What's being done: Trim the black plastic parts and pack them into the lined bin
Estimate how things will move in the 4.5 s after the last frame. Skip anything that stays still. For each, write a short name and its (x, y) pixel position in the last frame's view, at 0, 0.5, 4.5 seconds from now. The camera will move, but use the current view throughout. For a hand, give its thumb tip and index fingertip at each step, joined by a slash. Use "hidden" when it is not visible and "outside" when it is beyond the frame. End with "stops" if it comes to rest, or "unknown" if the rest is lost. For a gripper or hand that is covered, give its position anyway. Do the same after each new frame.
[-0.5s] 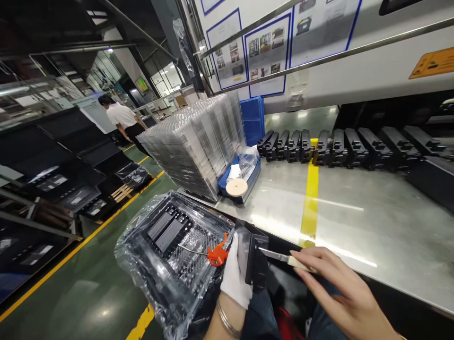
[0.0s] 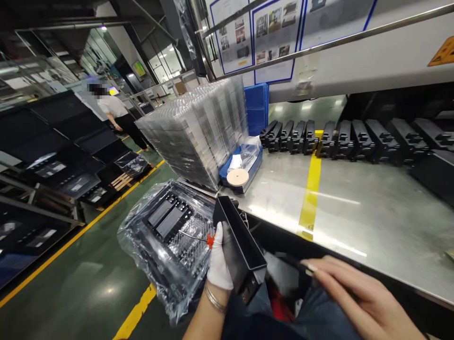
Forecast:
black rectangular plastic housing: (239, 247) (239, 252) (264, 273)
slim metal trimming knife: (298, 265) (285, 280) (294, 239)
left hand: (224, 222)/(236, 223) (222, 233)/(230, 232) (258, 280)/(249, 238)
right hand: (316, 274)/(302, 272) (297, 284)/(297, 302) (310, 261)/(294, 247)

